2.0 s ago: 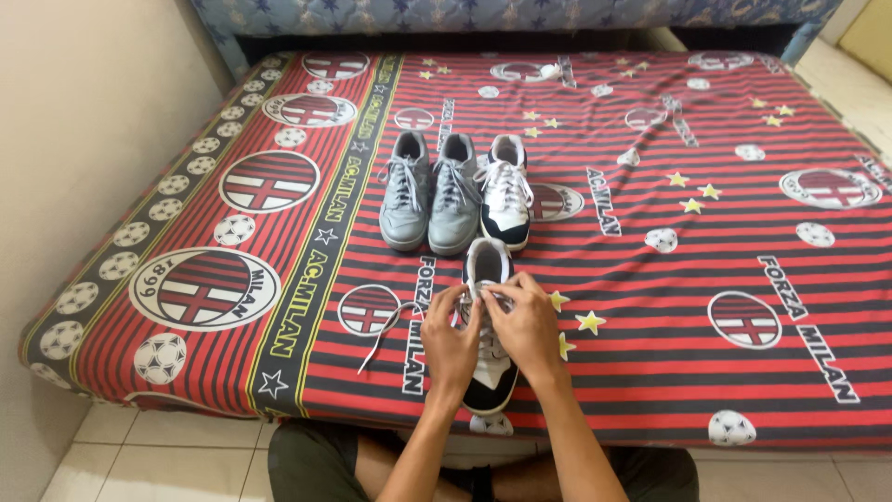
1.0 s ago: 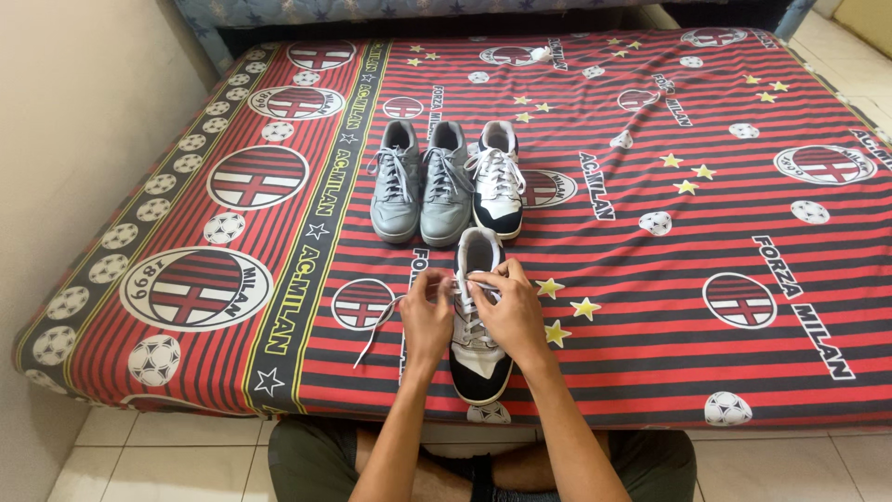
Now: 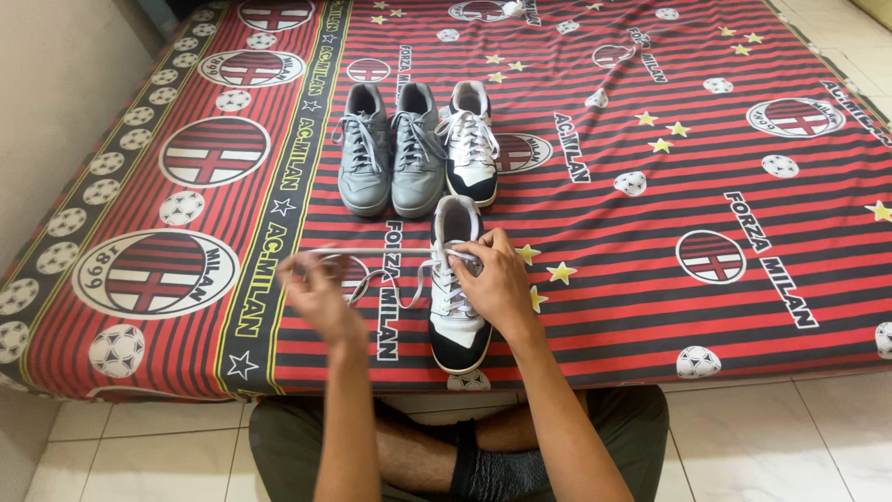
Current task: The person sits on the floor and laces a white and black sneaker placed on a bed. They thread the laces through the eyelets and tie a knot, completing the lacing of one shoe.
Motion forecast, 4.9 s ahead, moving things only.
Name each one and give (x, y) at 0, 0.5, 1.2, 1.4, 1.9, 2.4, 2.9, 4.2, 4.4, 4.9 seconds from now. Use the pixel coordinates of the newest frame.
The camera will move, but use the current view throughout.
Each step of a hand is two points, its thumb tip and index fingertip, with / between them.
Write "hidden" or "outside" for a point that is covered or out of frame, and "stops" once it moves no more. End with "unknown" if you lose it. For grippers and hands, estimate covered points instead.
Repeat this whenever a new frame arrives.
white shoelace: (425, 257) (435, 262) (434, 261) (428, 266) (427, 266) (454, 260) (440, 251) (455, 251) stops
left hand: (307, 255)/(309, 255) (407, 258)/(401, 243) (399, 258)/(390, 260) (413, 275)/(411, 283) (429, 279)/(428, 266) (453, 269)/(453, 263) (418, 257)/(421, 241) (456, 239)/(459, 235) stops
right hand: (451, 261)/(458, 247) (456, 270)/(457, 248) (463, 269)/(465, 245) (436, 285)/(434, 260) (430, 270)/(427, 254) (526, 223)/(511, 232) (441, 264)/(433, 269) (471, 240)/(472, 233) (474, 242)/(473, 236) (482, 239)/(477, 237)

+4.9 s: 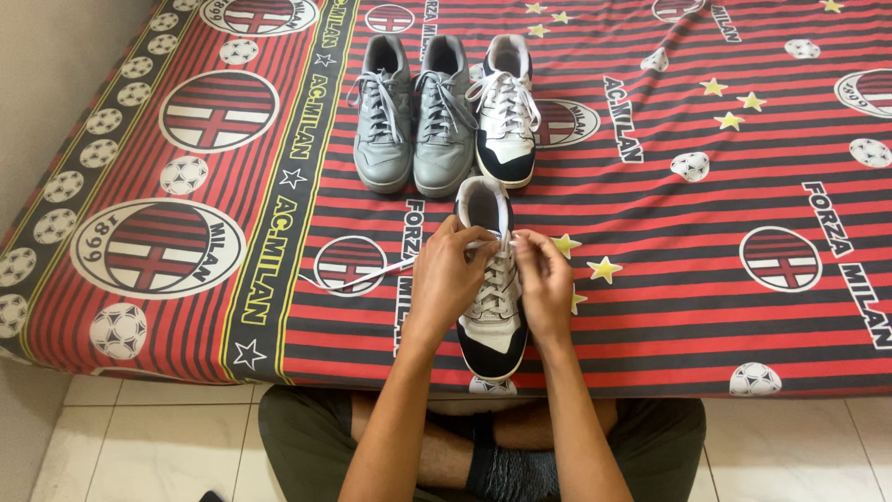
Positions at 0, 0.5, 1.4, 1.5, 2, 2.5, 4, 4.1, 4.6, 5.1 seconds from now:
white shoelace: (498, 257) (506, 249) (490, 258) (486, 258) (489, 258) (484, 262) (493, 350) (496, 341) (495, 316) (501, 302)
left hand: (496, 241)/(492, 237) (495, 248)/(487, 245) (471, 247)/(451, 223) (460, 242)/(452, 232) (436, 236)/(434, 249) (419, 268)/(417, 286) (501, 296)/(503, 279) (496, 288)/(493, 278) (487, 295)/(484, 286) (488, 280)/(482, 271)
right hand: (524, 239)/(518, 235) (608, 221)/(600, 204) (516, 248)/(529, 231) (508, 243)/(516, 235) (546, 235)/(549, 237) (572, 237)/(614, 216) (498, 439)/(477, 386) (533, 357)/(535, 294) (493, 313)/(493, 287) (528, 299)/(521, 238)

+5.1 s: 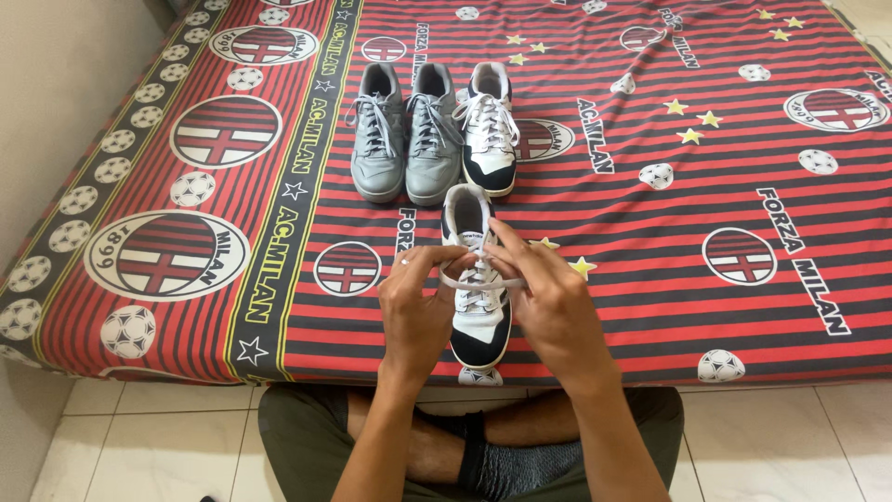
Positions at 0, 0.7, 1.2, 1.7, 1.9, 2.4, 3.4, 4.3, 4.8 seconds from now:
white shoelace: (477, 275) (471, 260) (473, 256) (474, 251) (475, 245) (475, 237) (473, 235) (474, 240) (470, 244)
left hand: (465, 257)/(460, 248) (400, 279)/(403, 239) (431, 246)/(429, 244) (423, 242)/(421, 255) (416, 229)/(431, 242) (461, 214)/(471, 214) (473, 216)/(465, 223) (478, 223)/(469, 222) (464, 219)/(463, 232)
right hand: (500, 273)/(492, 218) (528, 253)/(534, 226) (508, 250)/(513, 247) (526, 242)/(526, 245) (553, 218)/(540, 239) (489, 205)/(483, 195) (488, 214)/(478, 207) (483, 247)/(480, 234) (474, 239)/(475, 231)

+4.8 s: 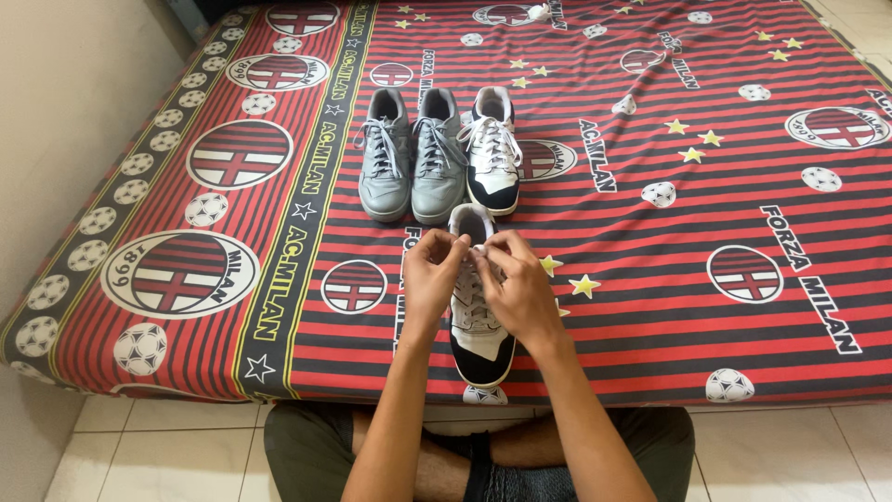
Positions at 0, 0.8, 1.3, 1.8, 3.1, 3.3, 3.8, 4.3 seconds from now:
white and black sneaker: (479, 297) (479, 297) (479, 297) (476, 301) (551, 168) (546, 162) (543, 158) (542, 145)
white shoelace: (472, 261) (475, 264) (478, 269) (472, 274) (550, 153) (545, 148) (543, 142) (543, 128)
left hand: (467, 237)/(466, 249) (413, 249)/(415, 257) (440, 306)/(440, 291) (492, 385)/(441, 321) (553, 219)/(522, 184) (550, 216)/(522, 182) (536, 225)/(518, 187) (443, 240)/(445, 235)
right hand: (477, 257)/(478, 249) (547, 271)/(539, 267) (516, 303)/(521, 279) (482, 374)/(513, 317) (549, 210)/(569, 179) (548, 204)/(568, 174) (545, 200)/(568, 179) (524, 234)/(561, 192)

